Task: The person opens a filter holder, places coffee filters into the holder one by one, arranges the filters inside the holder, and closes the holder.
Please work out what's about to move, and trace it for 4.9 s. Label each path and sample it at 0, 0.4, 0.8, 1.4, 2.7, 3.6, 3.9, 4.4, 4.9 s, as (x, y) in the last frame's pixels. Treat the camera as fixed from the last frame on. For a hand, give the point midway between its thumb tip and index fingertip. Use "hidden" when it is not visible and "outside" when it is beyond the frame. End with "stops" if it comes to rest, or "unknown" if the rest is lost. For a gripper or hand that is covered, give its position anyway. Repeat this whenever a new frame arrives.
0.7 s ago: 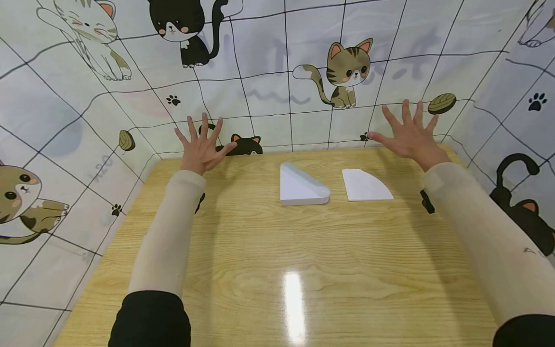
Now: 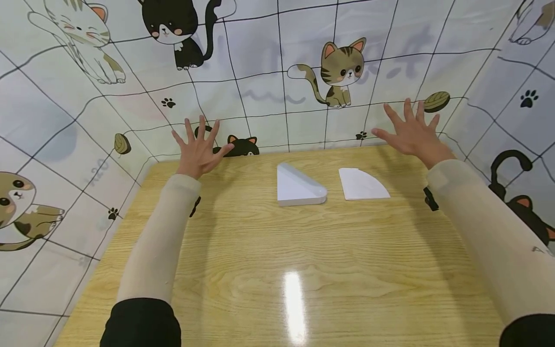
left hand: (228, 133) (230, 137) (249, 144) (272, 157) (289, 167) stops
right hand: (385, 115) (384, 115) (363, 137) (344, 169) (337, 177) (335, 180) (335, 180) (334, 176) (332, 174)

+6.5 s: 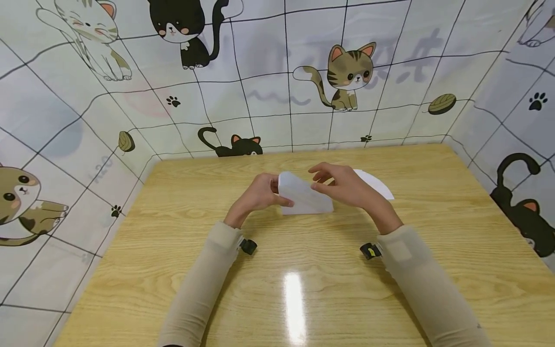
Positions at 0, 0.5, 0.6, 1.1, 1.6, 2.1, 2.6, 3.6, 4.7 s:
right hand: (314, 179) (303, 187) stops

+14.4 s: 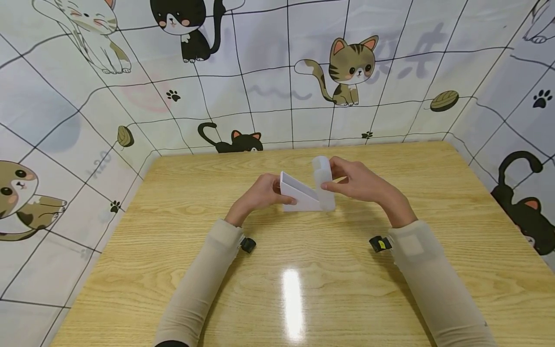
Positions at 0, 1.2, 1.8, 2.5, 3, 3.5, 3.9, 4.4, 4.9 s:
right hand: (325, 180) (329, 178) (331, 178) (334, 178) (337, 178) (340, 179) (342, 180) (344, 181) (347, 182)

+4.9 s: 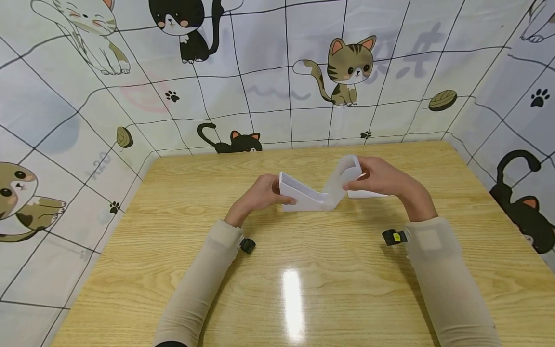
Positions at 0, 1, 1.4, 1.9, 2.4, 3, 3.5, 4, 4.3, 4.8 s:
right hand: (346, 182) (349, 183) (351, 179) (353, 181) (354, 180) (356, 180) (359, 177) stops

